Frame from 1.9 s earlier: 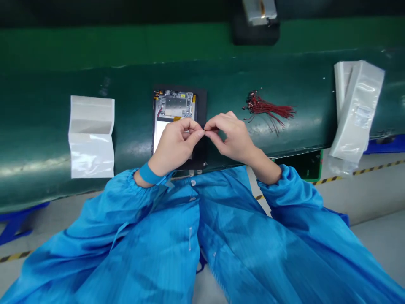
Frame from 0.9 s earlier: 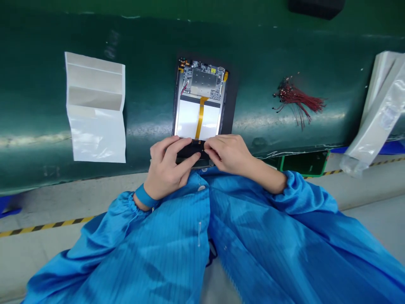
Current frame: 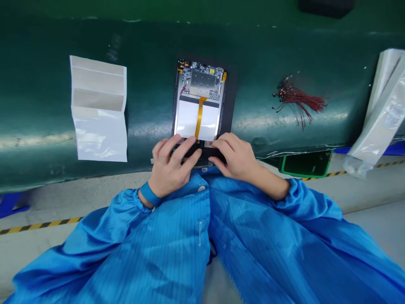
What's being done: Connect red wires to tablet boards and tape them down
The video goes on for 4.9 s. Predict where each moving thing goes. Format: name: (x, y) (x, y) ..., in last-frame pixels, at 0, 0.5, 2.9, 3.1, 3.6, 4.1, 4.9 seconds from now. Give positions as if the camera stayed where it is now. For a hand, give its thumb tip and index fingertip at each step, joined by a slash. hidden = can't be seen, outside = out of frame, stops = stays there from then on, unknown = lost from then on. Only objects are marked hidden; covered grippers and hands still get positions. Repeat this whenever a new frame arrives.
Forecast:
gray tape strip: hidden hidden (234, 103) (231, 119) (197, 145) stops
left hand: (189, 160)/(200, 150) (100, 124)/(46, 110) (195, 153)/(195, 128) (179, 150)/(171, 122) (181, 160)/(188, 146) (187, 159)/(189, 146) (187, 158)/(190, 143)
right hand: (209, 156)/(209, 149) (217, 147)/(217, 137) (241, 105)/(240, 114) (242, 114)/(241, 119) (207, 143)/(208, 145) stops

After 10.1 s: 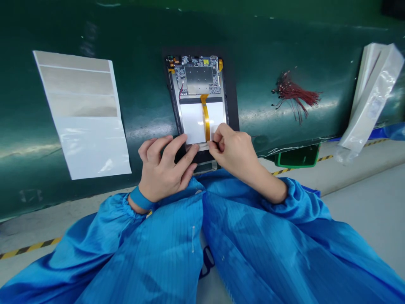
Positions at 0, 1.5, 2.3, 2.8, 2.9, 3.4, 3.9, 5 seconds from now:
open tablet on black foam tray: (199, 105) (240, 71) outside stops
white backing sheet of tape strips: (84, 117) (84, 117) (103, 98) (147, 79) (155, 87) (153, 92) (186, 88) (198, 138)
gray tape strip: (201, 147) (213, 115) hidden hidden hidden hidden hidden hidden
left hand: (194, 165)/(197, 147) (188, 141)/(163, 88) (133, 118)/(90, 99) unknown
right hand: (213, 143)/(215, 142) (249, 106)/(251, 106) (165, 100)/(158, 73) (196, 107)/(195, 61) (197, 103)/(190, 72) (190, 114)/(182, 96) (214, 118)/(207, 90) (225, 115)/(209, 106)

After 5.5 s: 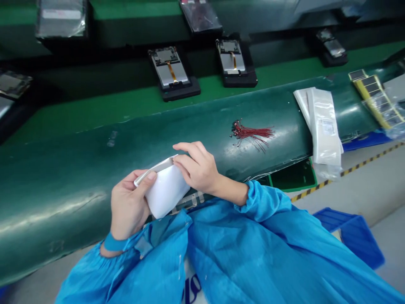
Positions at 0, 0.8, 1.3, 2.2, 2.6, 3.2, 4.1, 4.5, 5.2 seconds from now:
open tablet on black foam tray: (170, 70) (170, 70) (186, 63) (180, 164) stops
white backing sheet of tape strips: (163, 184) (109, 172) stops
gray tape strip: hidden (182, 129) (198, 72) (192, 188) (185, 195) (185, 193) (185, 193) (185, 192) (190, 188)
left hand: (157, 173)/(152, 176) (106, 168)/(73, 153) (176, 73)/(176, 81) (157, 198)/(159, 194) (177, 214)/(182, 199) (178, 210)/(181, 196) (177, 208)/(181, 193) (178, 208)/(181, 193) (190, 203)/(196, 187)
right hand: (176, 161)/(173, 162) (193, 120)/(194, 125) (200, 67)/(199, 66) (198, 183)/(201, 186) (192, 195)/(194, 197) (192, 194)/(194, 196) (194, 192)/(193, 195) (195, 188)/(194, 191) (202, 194)/(195, 184)

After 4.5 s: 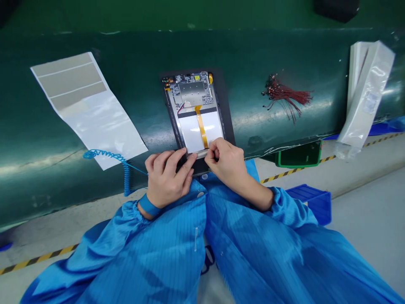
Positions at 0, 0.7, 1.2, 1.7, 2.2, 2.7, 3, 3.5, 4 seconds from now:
left hand: (190, 170)/(199, 154) (205, 167)/(214, 150) (200, 162)/(214, 143) (193, 162)/(197, 155) (209, 164)/(211, 158) (215, 157)/(214, 155) (207, 167)/(209, 161) (212, 158)/(212, 158) (207, 167)/(209, 161)
right hand: (213, 151)/(212, 154) (222, 158)/(217, 145) (266, 105)/(265, 103) (263, 90)/(266, 105) (222, 150)/(218, 152) (223, 151)/(219, 154) (220, 150)/(219, 153) (223, 150)/(222, 156) (220, 151)/(218, 154)

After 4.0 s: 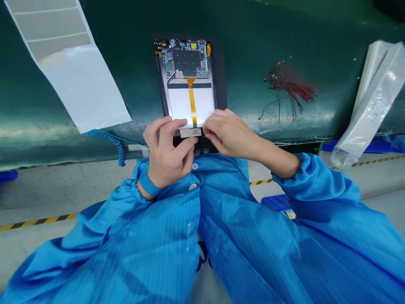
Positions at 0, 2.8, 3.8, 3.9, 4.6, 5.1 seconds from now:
open tablet on black foam tray: hidden outside (199, 95) stops
thin red wire: hidden hidden hidden hidden (218, 130) (209, 140)
left hand: (192, 149)/(194, 143) outside (218, 142)/(217, 141) (215, 144)/(215, 146) (218, 130)/(214, 134) (210, 140)/(205, 150)
right hand: (207, 134)/(206, 138) outside (261, 113)/(257, 111) (264, 114)/(261, 114) (223, 132)/(221, 135) (217, 139)/(216, 144)

